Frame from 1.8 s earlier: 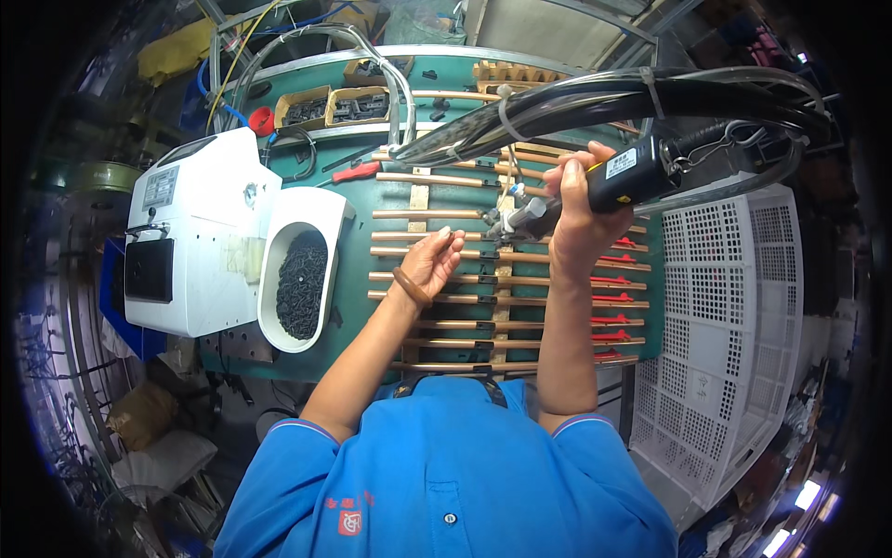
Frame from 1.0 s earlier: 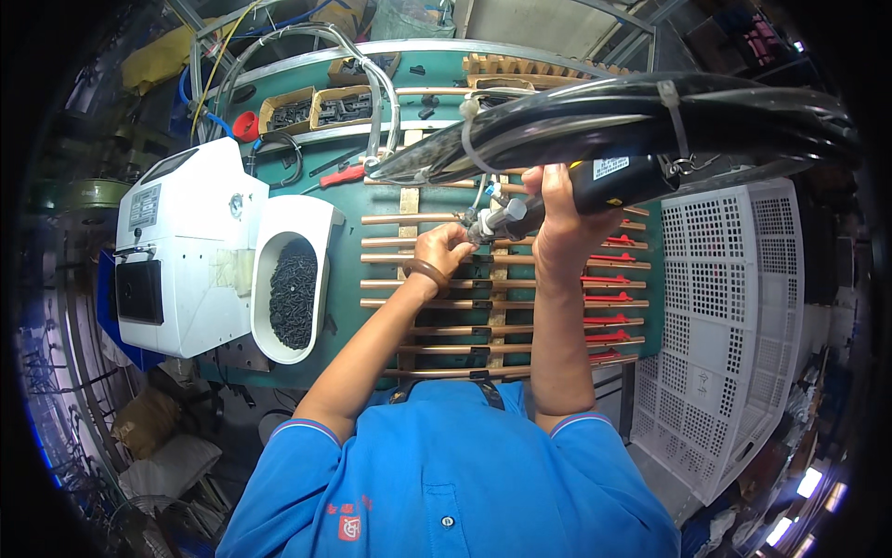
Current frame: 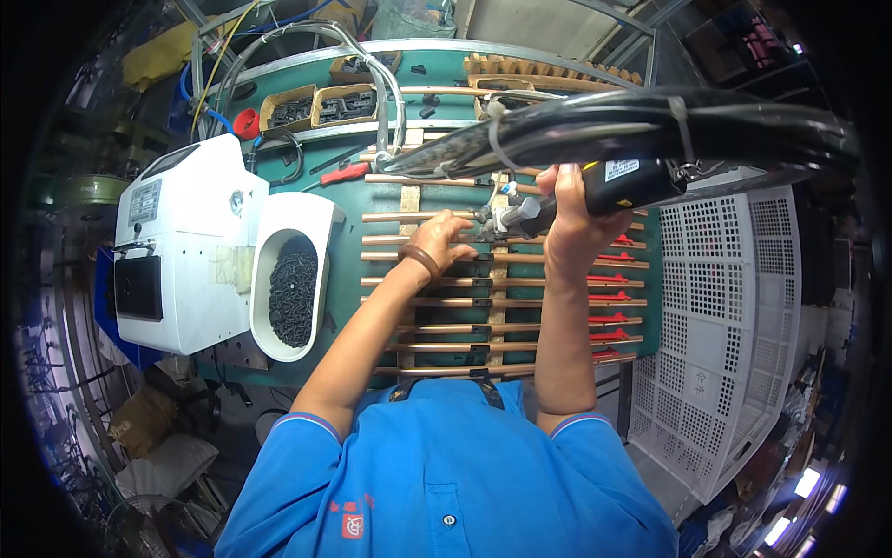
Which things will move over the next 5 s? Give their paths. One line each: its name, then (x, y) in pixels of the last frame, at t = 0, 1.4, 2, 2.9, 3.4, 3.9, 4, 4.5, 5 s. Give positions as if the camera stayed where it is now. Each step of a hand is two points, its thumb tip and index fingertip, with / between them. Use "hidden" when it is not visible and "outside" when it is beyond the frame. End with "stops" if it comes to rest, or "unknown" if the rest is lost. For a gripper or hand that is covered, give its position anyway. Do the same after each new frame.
black electric screwdriver with feed hoses: (588, 193) (564, 207) (560, 191) (571, 194) (558, 218) (557, 185) (550, 189) (547, 171) (640, 178)
left hand: (477, 251)/(466, 231) (480, 244)/(464, 238) (475, 243)/(468, 235) (480, 242)/(470, 234) (450, 244)/(443, 235) (455, 243)/(447, 233) (459, 240)/(448, 235) (453, 232)/(447, 227) (448, 236)/(455, 230)
right hand: (562, 166)/(589, 144) (534, 171)/(558, 160) (592, 204)/(562, 143) (536, 181)/(558, 159) (529, 185)/(539, 192) (487, 187)/(509, 172) (499, 183)/(521, 170) (494, 190)/(509, 177) (616, 147)/(650, 116)

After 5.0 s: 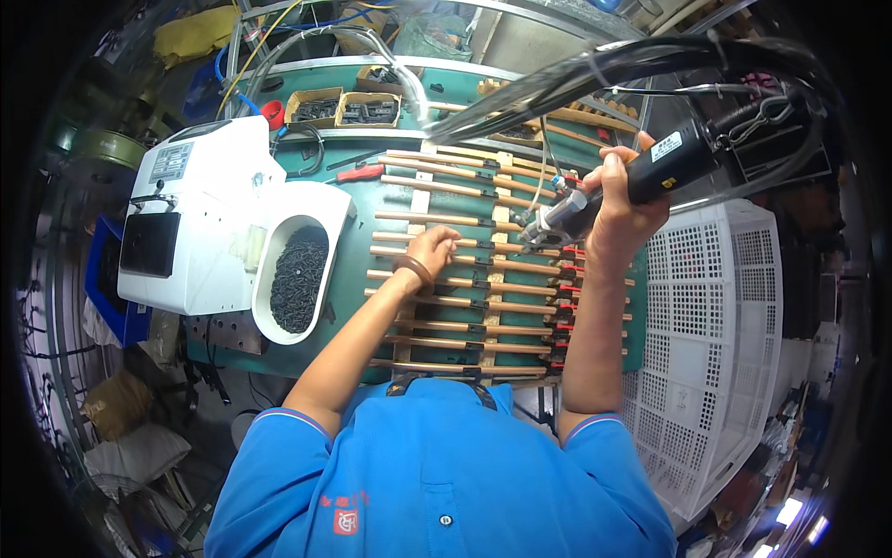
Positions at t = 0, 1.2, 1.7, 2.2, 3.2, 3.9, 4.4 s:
black electric screwdriver with feed hoses: (630, 184) (566, 225) (555, 235) (584, 206) (571, 251) (550, 255) (544, 261)
left hand: (451, 242)/(458, 237) (470, 269)/(469, 258) (454, 264)/(443, 255) (449, 253)/(449, 242) (473, 290)/(469, 282) (477, 293)/(454, 287) (465, 288)/(454, 282)
right hand: (612, 157)/(640, 135) (543, 203)/(555, 198) (521, 216)/(531, 207) (557, 184)/(579, 167) (533, 232)/(565, 213) (514, 240)/(538, 224) (510, 237)/(522, 238)

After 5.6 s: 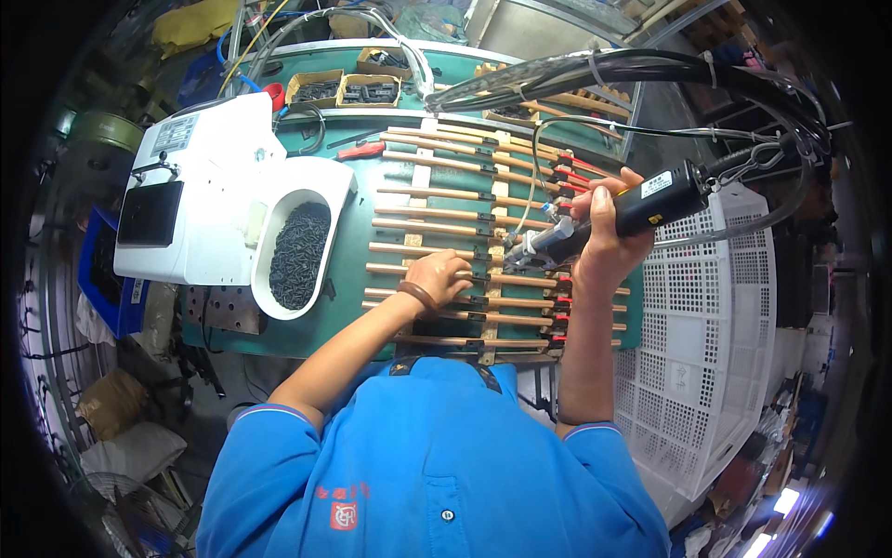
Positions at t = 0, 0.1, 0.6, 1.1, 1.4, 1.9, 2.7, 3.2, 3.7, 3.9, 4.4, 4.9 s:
black electric screwdriver with feed hoses: (620, 213) (612, 217) (601, 218) (594, 215) (593, 217) (598, 226) (593, 233) (589, 241) (579, 238) (571, 243) (567, 241) (561, 242)
left hand: (468, 282)/(464, 269) (472, 279)/(470, 266) (472, 283)/(470, 271) (438, 275)/(451, 269) (447, 279)/(457, 273) (452, 272)/(455, 276) (473, 294)/(475, 287) (471, 290)/(474, 288) (466, 287)/(466, 274) (467, 285)/(468, 274) (467, 285)/(470, 271) (461, 284)/(459, 269)
right hand: (600, 192)/(624, 169) (592, 193)/(622, 170) (577, 190)/(593, 181) (571, 185)/(595, 169) (571, 191)/(594, 173) (575, 199)/(596, 181) (562, 208)/(588, 189) (564, 215)/(584, 198) (556, 215)/(580, 199) (541, 221)/(569, 205) (540, 220)/(567, 204) (531, 221)/(558, 205)

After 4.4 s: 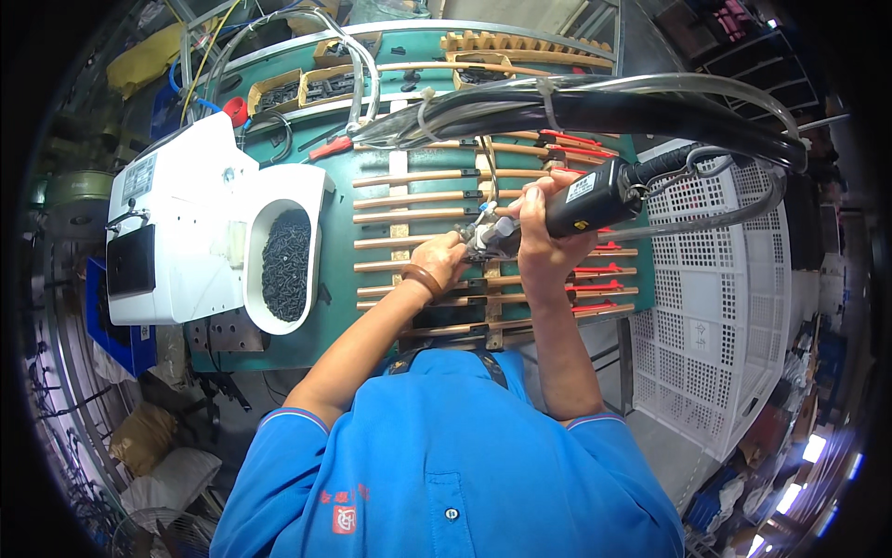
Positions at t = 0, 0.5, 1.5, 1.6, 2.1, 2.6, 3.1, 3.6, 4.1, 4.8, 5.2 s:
black electric screwdriver with feed hoses: (557, 215) (551, 216) (619, 201) (623, 207) (600, 227) (573, 245) (563, 251) (545, 264) (529, 266) (612, 259) (580, 261)
left hand: (465, 267)/(465, 253) (458, 267)/(454, 251) (443, 268)/(455, 257) (452, 271)/(462, 262) (465, 284)/(467, 278) (462, 292)/(459, 278) (463, 289)/(460, 281) (448, 289)/(438, 283) (443, 285)/(433, 281) (469, 304)/(463, 294) (468, 304)/(461, 292)
right hand: (524, 195)/(553, 173) (515, 197)/(543, 175) (590, 173)/(609, 144) (595, 178)/(617, 152) (572, 203)/(596, 175) (536, 227)/(567, 202) (523, 233)/(556, 210) (515, 241)/(535, 231) (492, 251)/(515, 235) (583, 238)/(610, 195) (548, 244)/(574, 212)

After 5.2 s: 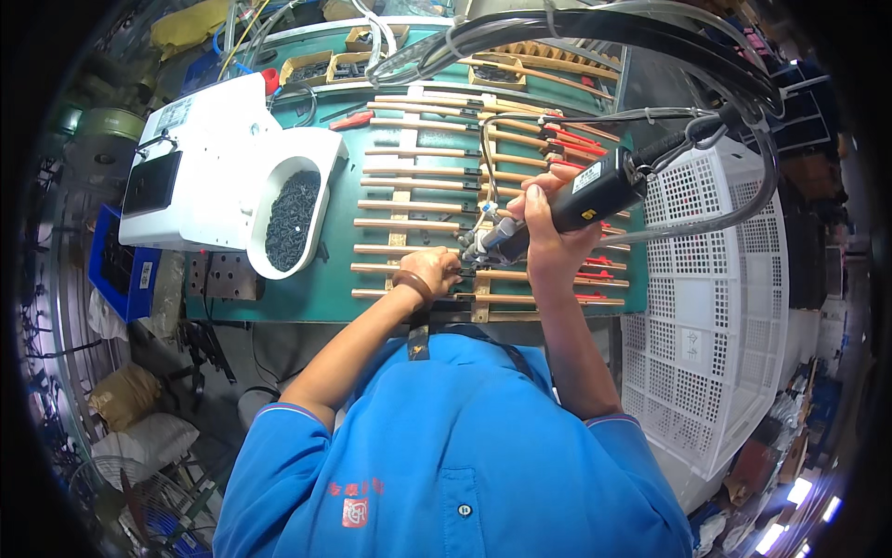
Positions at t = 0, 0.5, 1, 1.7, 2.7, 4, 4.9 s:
black electric screwdriver with feed hoses: (560, 212) (557, 214) (556, 228) (553, 233) (541, 239) (528, 240) (508, 248)
left hand: (459, 279)/(454, 267) (446, 278)/(448, 260) (461, 288)/(453, 270) (470, 304)/(462, 291) (455, 281)/(452, 270) (455, 280)/(449, 268) (433, 273)/(431, 266)
right hand: (531, 193)/(555, 167) (525, 197)/(547, 175) (523, 211)/(546, 187) (513, 222)/(534, 195) (509, 222)/(534, 202) (494, 223)/(519, 206) (473, 236)/(493, 215)

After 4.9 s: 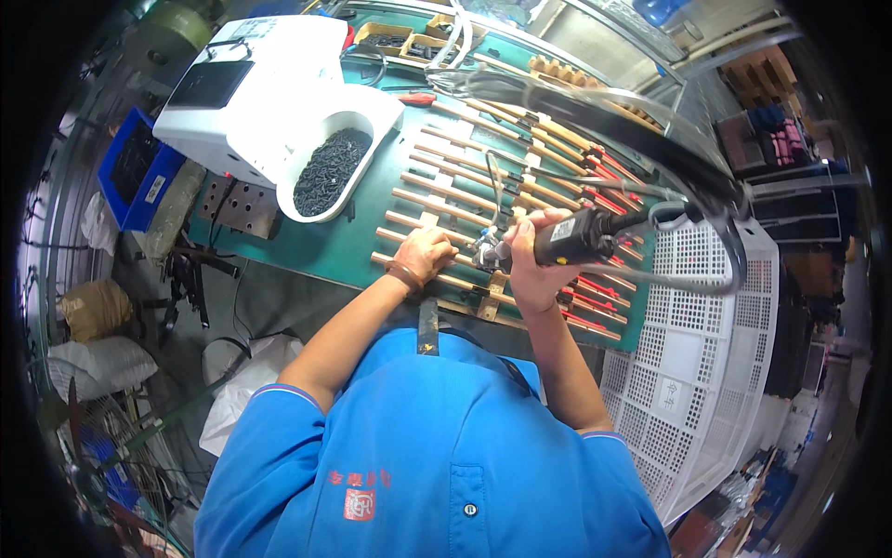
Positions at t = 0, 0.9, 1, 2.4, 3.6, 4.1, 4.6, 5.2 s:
black electric screwdriver with feed hoses: (549, 244) (616, 202) (639, 192) (646, 224) (577, 253) (573, 254) (563, 262) (551, 280)
left hand: (452, 261)/(452, 254) (452, 260)/(452, 250) (450, 259)/(452, 249) (504, 265)/(514, 233) (477, 277)/(475, 268) (478, 275)/(474, 267) (476, 276)/(466, 265) (451, 270)/(440, 260)
right hand: (520, 225)/(545, 211) (594, 171)/(615, 151) (634, 156)/(651, 134) (673, 204)/(662, 174) (555, 227)/(583, 216) (552, 230)/(579, 219) (539, 237)/(569, 225) (531, 249)/(547, 249)

